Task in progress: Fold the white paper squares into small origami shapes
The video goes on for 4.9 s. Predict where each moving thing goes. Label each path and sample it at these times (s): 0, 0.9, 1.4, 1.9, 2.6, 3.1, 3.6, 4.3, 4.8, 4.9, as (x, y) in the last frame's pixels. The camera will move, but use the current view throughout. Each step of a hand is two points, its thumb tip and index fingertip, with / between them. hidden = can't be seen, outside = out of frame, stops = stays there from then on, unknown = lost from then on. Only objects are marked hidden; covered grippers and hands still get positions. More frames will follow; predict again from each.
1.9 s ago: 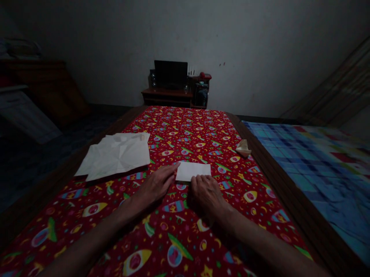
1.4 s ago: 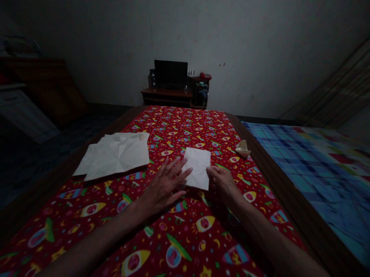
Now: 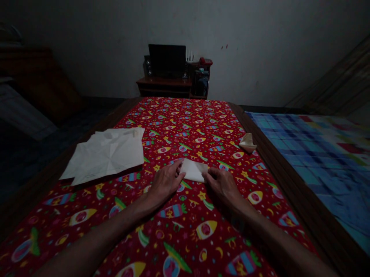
white origami paper: (194, 170) (194, 171) (194, 170) (193, 171) (193, 171) (194, 171) (195, 175) (191, 181) stops
left hand: (183, 173)/(184, 162) (190, 188)/(202, 178) (194, 192)/(199, 180) (188, 192)/(191, 178) (192, 202)/(195, 182) (188, 198)/(193, 182) (181, 188)/(189, 174) (184, 197)/(181, 203) (182, 193)/(178, 199) (182, 194)/(178, 199)
right hand: (205, 173)/(207, 182) (204, 171)/(208, 180) (200, 201)/(196, 182) (201, 195)/(199, 176) (199, 205)/(198, 185) (211, 181)/(208, 176) (206, 190)/(203, 191) (201, 198)/(200, 201) (200, 193)/(202, 196) (200, 193)/(203, 196)

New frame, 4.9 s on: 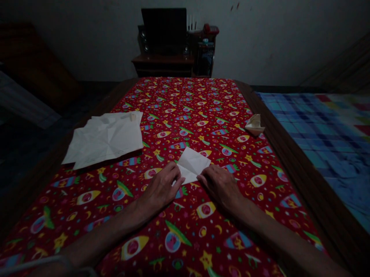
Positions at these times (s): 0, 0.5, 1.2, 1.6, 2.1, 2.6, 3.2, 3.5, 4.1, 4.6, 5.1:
white origami paper: (193, 165) (192, 164) (191, 166) (191, 167) (195, 169) (199, 178) (198, 178) (196, 178) (193, 175) stops
left hand: (183, 177)/(179, 182) (183, 188)/(195, 180) (180, 197)/(189, 184) (175, 197)/(182, 187) (180, 186)/(184, 184) (187, 193)/(198, 184) (189, 195)/(197, 185) (186, 194)/(196, 186) (187, 203)/(195, 192) (189, 204)/(196, 192) (190, 207)/(198, 195)
right hand: (200, 176)/(204, 179) (201, 176)/(204, 180) (209, 191)/(201, 180) (207, 188)/(201, 184) (208, 165)/(210, 166) (213, 209)/(207, 199) (211, 205)/(202, 198) (203, 196)/(201, 196) (200, 181)/(203, 184) (201, 179)/(205, 184) (204, 177)/(207, 180)

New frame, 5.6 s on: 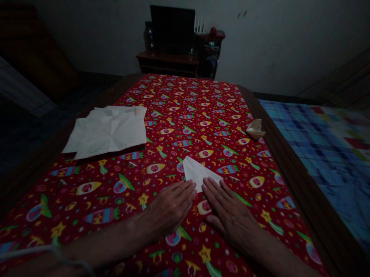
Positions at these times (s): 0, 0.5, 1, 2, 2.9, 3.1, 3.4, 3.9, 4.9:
left hand: (190, 204)/(198, 193) (195, 197)/(192, 195) (197, 185)/(207, 159) (198, 185)/(199, 165) (186, 167)/(186, 169) (182, 170)/(188, 168) (191, 194)/(205, 183) (191, 200)/(201, 179) (191, 172)/(191, 164)
right hand: (207, 215)/(203, 189) (207, 191)/(209, 187) (211, 181)/(218, 180) (214, 180)/(214, 183) (216, 192)/(210, 184) (217, 194)/(209, 185) (216, 193)/(209, 186) (209, 210)/(205, 187) (213, 183)/(217, 174)

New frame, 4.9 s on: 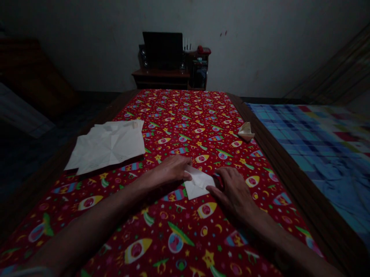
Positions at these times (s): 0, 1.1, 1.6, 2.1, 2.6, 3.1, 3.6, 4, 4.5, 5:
white origami paper: (198, 182) (195, 169) (194, 170) (196, 169) (193, 167) (194, 170) (189, 169) (190, 168) (186, 162) (193, 169)
left hand: (189, 177)/(188, 170) (184, 176)/(183, 179) (181, 172)/(175, 176) (186, 185)/(203, 178) (191, 194)/(199, 178) (173, 186)/(182, 176) (169, 176)/(175, 174) (177, 178)/(182, 177) (193, 172)/(190, 178) (187, 175)/(192, 168)
right hand: (210, 186)/(214, 177) (210, 179)/(208, 181) (210, 173)/(214, 180) (210, 173)/(215, 180) (204, 194)/(197, 174) (209, 184)/(207, 178) (197, 179)/(197, 177) (198, 176)/(196, 174) (199, 174)/(194, 171) (202, 170)/(199, 166)

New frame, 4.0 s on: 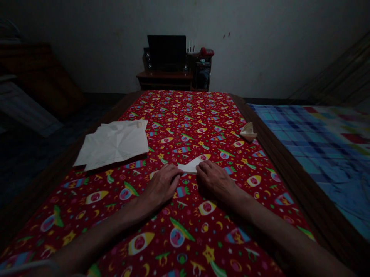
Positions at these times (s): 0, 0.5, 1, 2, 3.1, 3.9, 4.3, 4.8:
white origami paper: (193, 166) (189, 160) (195, 168) (195, 175) stops
left hand: (180, 176)/(185, 175) (195, 171)/(192, 176) (189, 173)/(195, 167) (189, 174)/(194, 170) (190, 174)/(188, 175) (187, 172)/(186, 174) stops
right hand: (200, 174)/(198, 172) (201, 172)/(196, 169) (204, 169)/(202, 165) (206, 175)/(199, 167) (205, 177)/(204, 179) (209, 177)/(209, 181) stops

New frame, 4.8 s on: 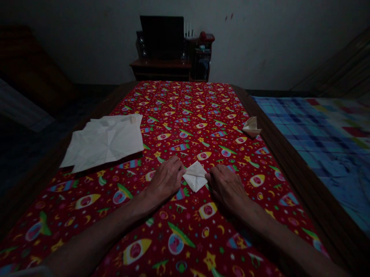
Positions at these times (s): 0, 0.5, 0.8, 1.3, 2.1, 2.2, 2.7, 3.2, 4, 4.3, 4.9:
left hand: (183, 169)/(182, 173) (191, 180)/(200, 176) (189, 184)/(198, 178) (183, 172)/(189, 172) (184, 170)/(181, 173) (185, 170)/(181, 172) (182, 170)/(188, 163) (185, 187)/(202, 177) (185, 191)/(194, 171) (181, 193)/(189, 175) (190, 173)/(184, 177)
right hand: (209, 177)/(212, 180) (210, 175)/(211, 178) (209, 174)/(211, 176) (206, 188)/(195, 177) (204, 173)/(208, 176) (204, 173)/(208, 176) (204, 172)/(210, 176) (205, 170)/(209, 175) (220, 192)/(206, 177) (216, 192)/(203, 179) (211, 186)/(204, 179)

